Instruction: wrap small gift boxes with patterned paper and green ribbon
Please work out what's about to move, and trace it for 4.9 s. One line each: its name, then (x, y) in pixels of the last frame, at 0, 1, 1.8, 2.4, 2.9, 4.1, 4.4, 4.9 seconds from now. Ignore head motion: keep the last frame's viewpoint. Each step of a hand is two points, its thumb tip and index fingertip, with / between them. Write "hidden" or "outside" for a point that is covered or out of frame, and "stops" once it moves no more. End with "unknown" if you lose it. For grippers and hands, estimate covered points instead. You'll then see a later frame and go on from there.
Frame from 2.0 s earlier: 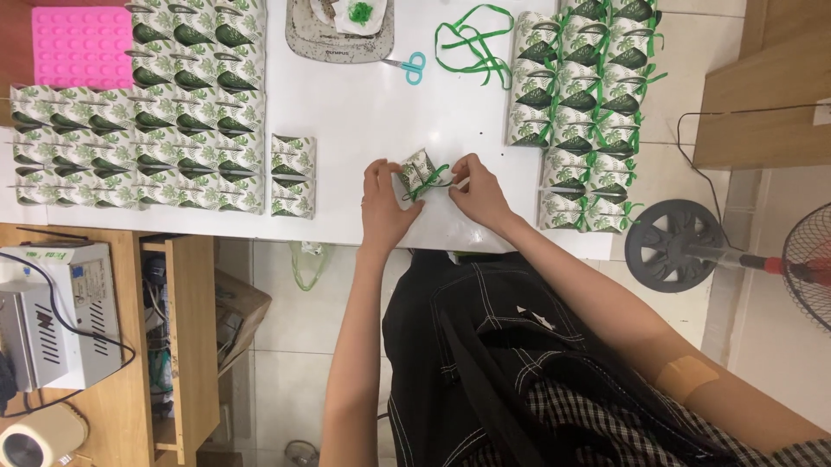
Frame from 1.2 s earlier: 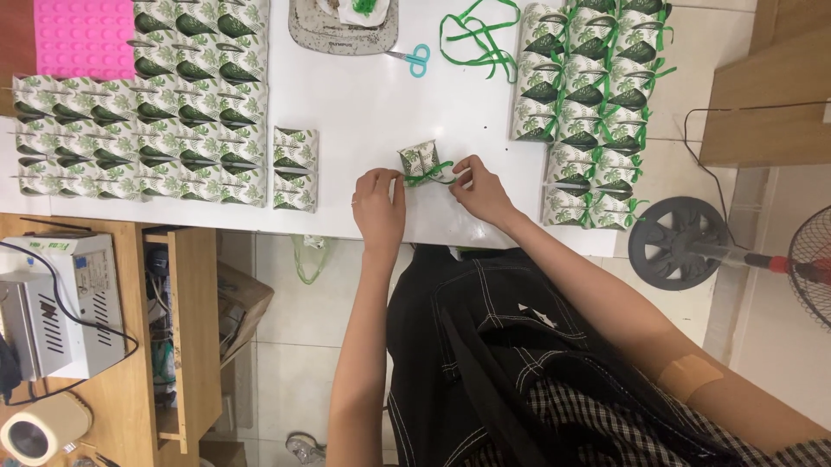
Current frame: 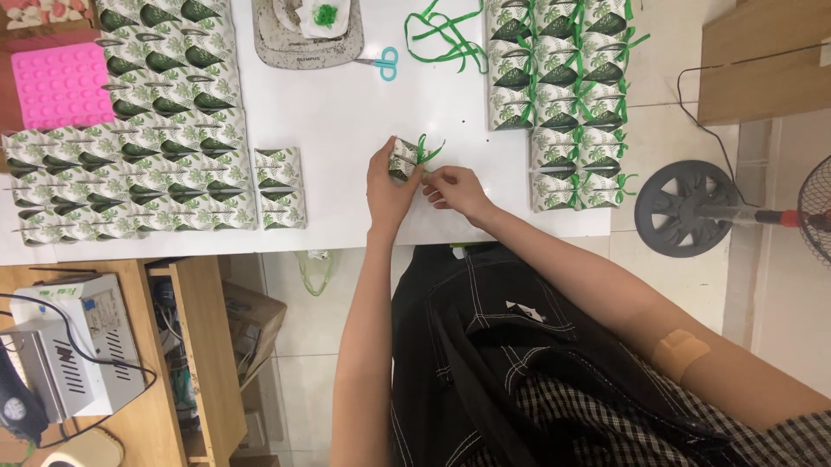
left hand: (420, 168)/(393, 138) (421, 172)/(398, 137) (419, 178)/(402, 138) (416, 182)/(391, 142) (412, 187)/(398, 150) (405, 175)/(400, 178) (402, 174)/(399, 177) (399, 170)/(389, 156)
right hand: (427, 177)/(425, 186) (440, 153)/(442, 149) (451, 171)/(459, 161) (417, 175)/(418, 168) (428, 156)/(430, 166) (426, 169)/(426, 163) stops

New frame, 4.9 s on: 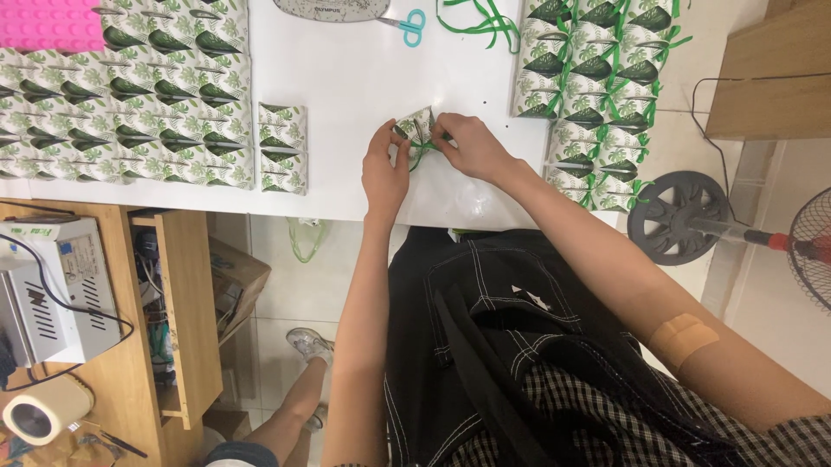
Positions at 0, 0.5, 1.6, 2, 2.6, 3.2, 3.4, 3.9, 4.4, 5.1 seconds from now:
leaf-patterned gift box with green ribbon: (415, 130) (418, 135) (426, 145) (424, 148) (422, 149) (417, 143) (420, 151) (424, 154) (419, 156) (409, 154)
small scissors with turquoise handles: (404, 25) (404, 25) (404, 25) (404, 25) (404, 25) (404, 25) (404, 25) (404, 25) (402, 54) (451, 132)
left hand: (406, 142)/(397, 126) (432, 155)/(394, 124) (437, 162)/(420, 127) (435, 163)/(419, 131) (415, 174)/(396, 155) (438, 171)/(399, 155) (446, 161)/(387, 141) (442, 162)/(405, 138) (439, 166)/(395, 133) (411, 200)/(409, 180)
right hand: (436, 144)/(438, 138) (446, 150)/(439, 128) (440, 177)/(447, 175) (440, 181)/(449, 181) (442, 186)/(448, 168) (463, 181)/(465, 165) (471, 171)/(472, 154) (440, 95)/(434, 85) (418, 63)/(422, 52) (470, 145)/(460, 147)

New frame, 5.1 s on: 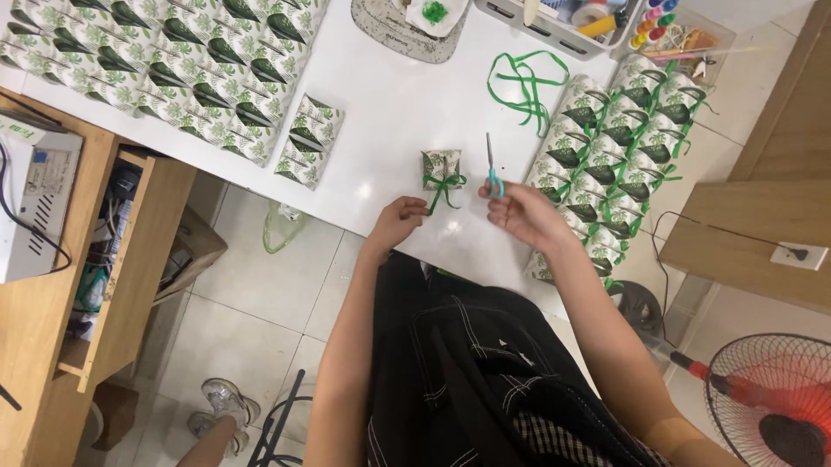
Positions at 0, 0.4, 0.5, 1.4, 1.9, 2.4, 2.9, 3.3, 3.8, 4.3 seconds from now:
small scissors with turquoise handles: (492, 173) (464, 226) (460, 229) (447, 223) (447, 223) (448, 223) (448, 222) (447, 222) (446, 221) (453, 222)
left hand: (417, 221)/(421, 203) (418, 217)/(421, 208) (419, 219)/(419, 208) (422, 227)/(410, 216) (420, 229)/(410, 215) stops
right hand: (497, 191)/(487, 190) (469, 229)/(464, 233) (468, 228)/(465, 236) (452, 220)/(466, 229) (451, 219)/(463, 227) (451, 219)/(462, 226) (453, 219)/(464, 226) (451, 218)/(463, 226) (451, 219)/(467, 225) (459, 219)/(476, 223)

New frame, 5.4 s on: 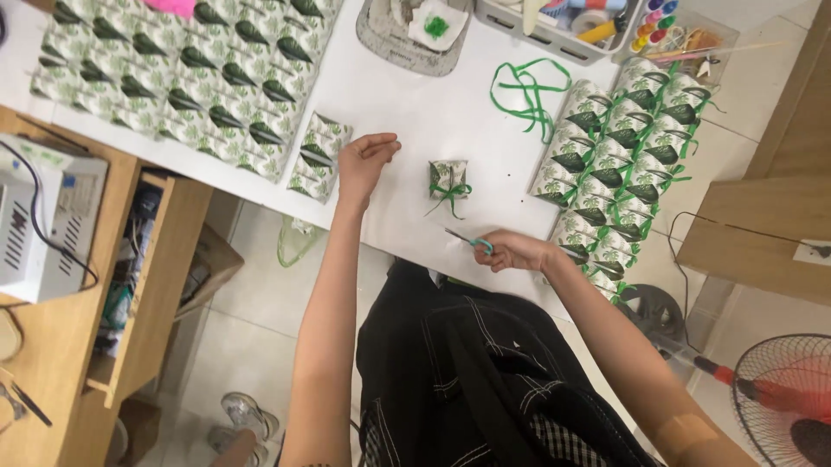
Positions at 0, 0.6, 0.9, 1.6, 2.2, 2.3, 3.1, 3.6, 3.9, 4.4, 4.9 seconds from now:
small scissors with turquoise handles: (473, 243) (494, 256) (497, 244) (486, 240) (470, 237) (469, 236) (466, 235) (466, 236) (469, 236) (482, 228) (488, 227)
left hand: (396, 147)/(396, 138) (435, 22)/(431, 22) (415, 30)/(416, 24) (454, 208)/(452, 210) (443, 207)/(452, 211) (443, 205)/(452, 210) (445, 205)/(455, 210) (446, 204)/(455, 210) (446, 204)/(455, 209) (437, 200)/(449, 206) (472, 186)/(429, 142)
right hand: (477, 242)/(490, 254) (501, 259)/(503, 273) (502, 248)/(504, 261) (489, 253)/(494, 258) (471, 256)/(489, 252) (470, 254)/(490, 248) (466, 249)/(485, 242) (468, 249)/(485, 242) (470, 247)/(486, 242) (479, 242)/(496, 242) (486, 242)/(503, 242)

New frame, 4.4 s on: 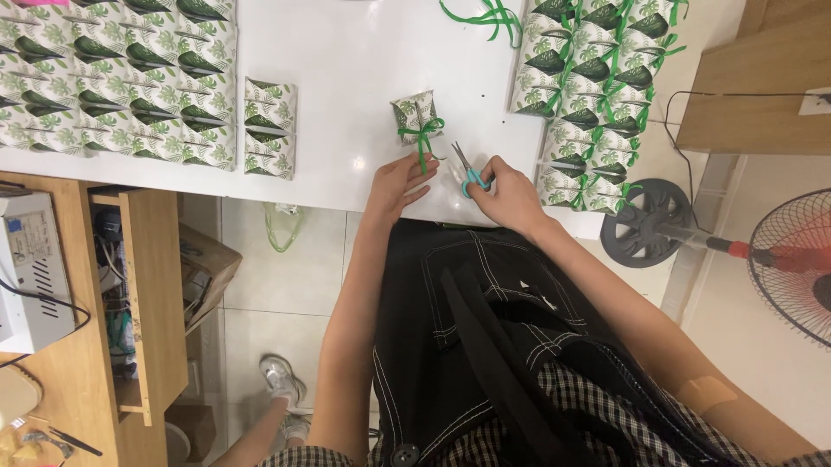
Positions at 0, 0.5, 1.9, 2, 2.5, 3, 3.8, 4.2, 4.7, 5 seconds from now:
small scissors with turquoise handles: (469, 173) (475, 170) (462, 185) (461, 187) (439, 198) (417, 189) (409, 192) stops
left hand: (414, 155)/(429, 157) (447, 130)/(387, 92) (405, 164)/(410, 163) (408, 168)/(411, 166) (393, 184)/(399, 184) (375, 193)/(388, 190) stops
right hand: (469, 188)/(487, 184) (476, 187)/(494, 182) (467, 198)/(477, 200) (466, 197)/(475, 201) (445, 201)/(451, 211) (419, 186)/(435, 198) (411, 192)/(431, 196) stops

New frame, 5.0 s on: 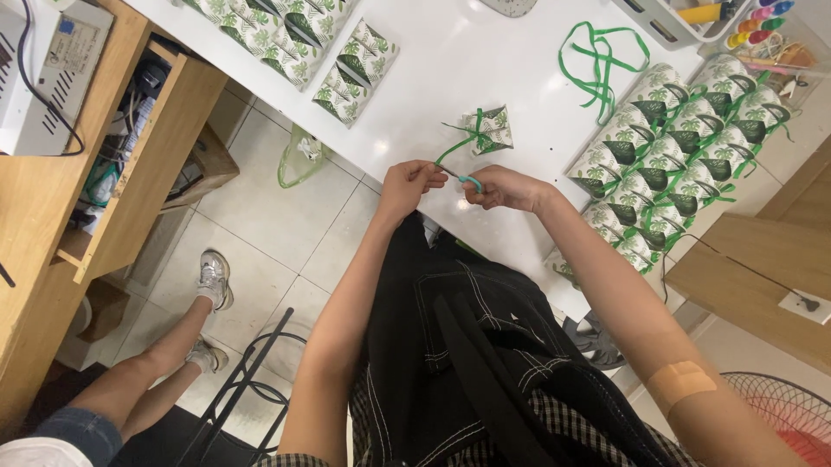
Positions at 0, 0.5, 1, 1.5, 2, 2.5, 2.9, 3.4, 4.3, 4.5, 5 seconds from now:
leaf-patterned gift box with green ribbon: (487, 130) (487, 130) (487, 130) (487, 130) (487, 130) (487, 130) (487, 130) (491, 114) (512, 136) (536, 148) (566, 155)
small scissors with turquoise handles: (462, 178) (462, 178) (466, 177) (493, 194) (527, 211) (535, 210) (567, 190) (586, 220) (600, 248) (613, 258) (633, 279)
left hand: (431, 164)/(440, 169) (430, 165)/(439, 171) (432, 166)/(442, 168) (420, 148)/(430, 150) outside outside (488, 58)/(552, 61) (474, 96)/(520, 95) (506, 158)/(522, 111) (530, 168)/(547, 114) (558, 175)/(577, 118)
right hand: (463, 181)/(478, 193) (463, 178)/(479, 193) (471, 177)/(481, 193) (500, 196)/(513, 212) (532, 218)/(529, 235) (541, 215)/(532, 232) (571, 200)/(553, 205) (590, 229)/(575, 239) (600, 258)/(590, 266) (615, 269)/(600, 276) (636, 290)/(620, 300)

